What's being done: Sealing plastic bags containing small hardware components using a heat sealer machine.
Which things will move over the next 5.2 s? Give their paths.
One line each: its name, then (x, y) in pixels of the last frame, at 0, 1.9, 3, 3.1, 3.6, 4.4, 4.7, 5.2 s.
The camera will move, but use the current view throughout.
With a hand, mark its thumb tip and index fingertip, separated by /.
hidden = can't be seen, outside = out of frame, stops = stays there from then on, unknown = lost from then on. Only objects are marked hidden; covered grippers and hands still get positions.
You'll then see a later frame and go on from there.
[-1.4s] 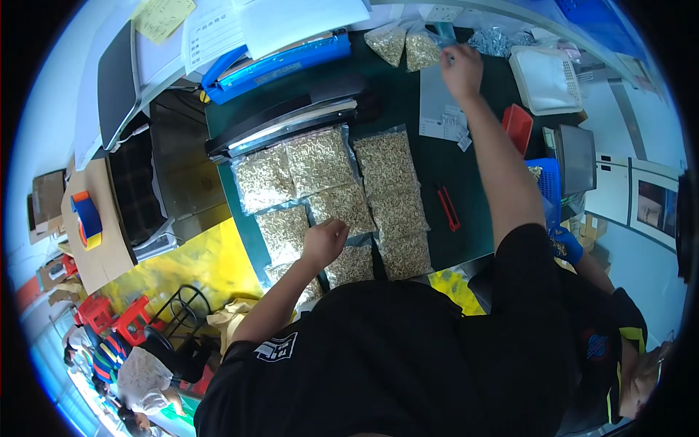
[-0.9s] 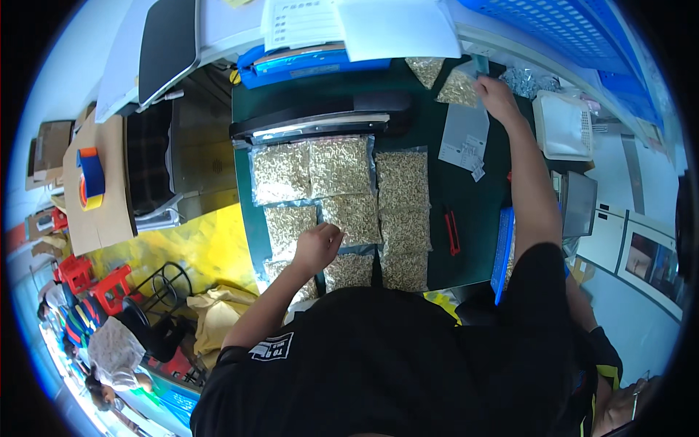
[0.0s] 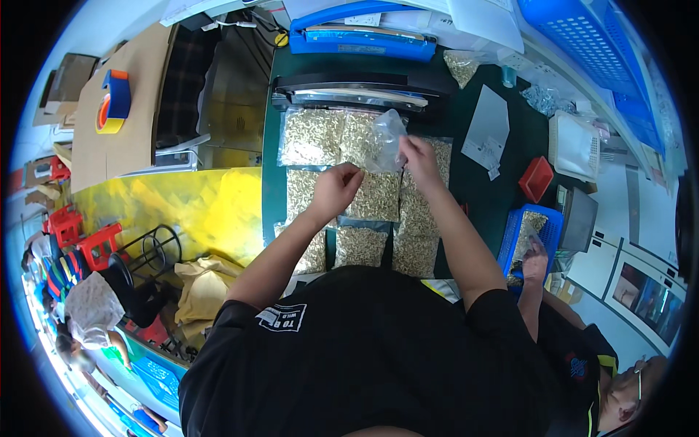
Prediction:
small clear bag of brass parts: (378, 142) (374, 138) (371, 139) (371, 140) (369, 139) (370, 126) stops
left hand: (363, 175)/(359, 177) (356, 136)/(357, 128) (342, 119)/(344, 126) (342, 119)/(343, 126) (340, 121)/(341, 126) (341, 101)/(342, 108) (340, 92)/(339, 100) (341, 91)/(336, 104)
right hand: (401, 139)/(400, 154) (394, 136)/(395, 129) (401, 122)/(396, 128) (400, 123)/(396, 129) (395, 123)/(396, 129) (403, 109)/(405, 108) (401, 96)/(405, 96) (401, 95)/(408, 90)

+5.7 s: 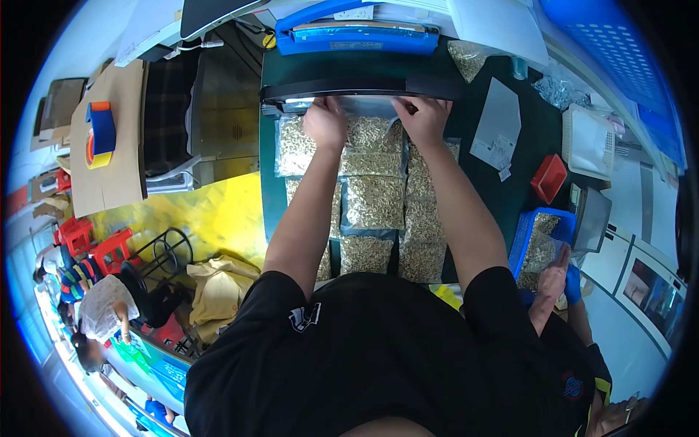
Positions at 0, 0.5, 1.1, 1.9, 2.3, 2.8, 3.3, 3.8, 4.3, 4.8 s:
red utility knife: (474, 222) (474, 222) (474, 222) (474, 222) (474, 222) (474, 222) (474, 222) (474, 222) (470, 223) (476, 165)
left hand: (331, 94)/(330, 104) (330, 97)/(326, 106) (402, 82)/(372, 93) (398, 82)/(370, 94) (384, 78)/(370, 86) (383, 75)/(368, 82) (382, 74)/(368, 81) (381, 66)/(366, 67) (316, 155)/(316, 152) (313, 196)/(315, 195)
right hand: (395, 101)/(403, 97) (392, 104)/(403, 98) (391, 104)/(399, 100) (447, 128)/(455, 116) (404, 154)/(403, 146) (421, 180)/(428, 161) (416, 179)/(427, 157) (426, 185)/(434, 168) (465, 231)/(475, 227) (475, 176)/(484, 175)

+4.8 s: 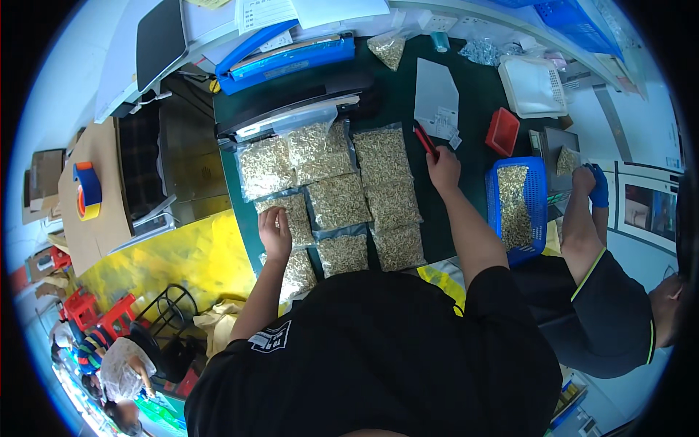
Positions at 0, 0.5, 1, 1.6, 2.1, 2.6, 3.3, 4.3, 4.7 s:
small clear bag of brass parts: (316, 137) (316, 137) (316, 137) (311, 137) (315, 138) (319, 144) (436, 220) stops
red utility knife: (426, 142) (446, 112) (445, 119) stops
white paper sheet with labels: (437, 101) (468, 96) stops
left hand: (281, 211)/(283, 210) (283, 206)/(285, 206) (292, 200)/(294, 201) (292, 190)/(295, 191) (293, 161)/(285, 155) (317, 152)/(303, 160) (411, 227)/(403, 228) (337, 218)/(335, 217) (313, 224)/(312, 223)
right hand: (429, 153)/(438, 150) (445, 114)/(453, 111) (342, 101)/(346, 97) (327, 112)/(329, 108) (344, 121)/(348, 119) (337, 142)/(345, 143) (451, 217)/(457, 214) (412, 67)/(414, 73) (406, 27)/(407, 37)

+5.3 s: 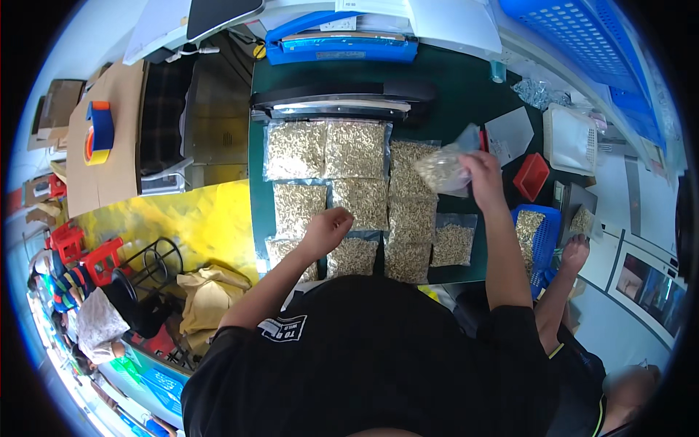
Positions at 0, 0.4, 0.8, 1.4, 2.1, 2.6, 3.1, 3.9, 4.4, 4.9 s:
small clear bag of brass parts: (446, 166) (356, 147) (369, 136) (353, 148) (352, 145) (352, 151) (352, 150) (353, 149) (354, 133) (355, 133)
left hand: (348, 222)/(348, 219) (341, 205)/(341, 201) (369, 137)/(346, 121) (325, 144)/(328, 137) (336, 151)/(336, 132) (318, 138)/(325, 143) (318, 133)/(320, 138) (325, 129)/(327, 136) (323, 103)/(325, 110) (324, 102)/(319, 113)
right hand: (461, 151)/(462, 165) (379, 150)/(381, 165) (387, 144)/(387, 151) (384, 136)/(374, 134) (374, 151)/(372, 132) (381, 135)/(376, 134) (385, 131)/(378, 138) (383, 128)/(384, 129) (385, 104)/(388, 100) (383, 102)/(387, 99)

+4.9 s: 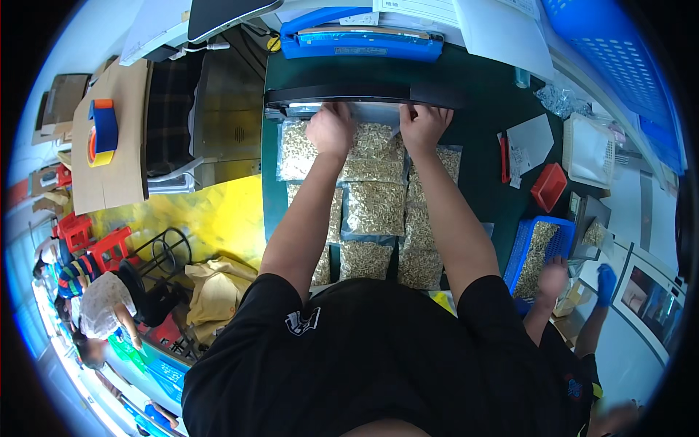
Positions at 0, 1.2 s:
left hand: (341, 99)/(336, 111) (399, 83)/(371, 95)

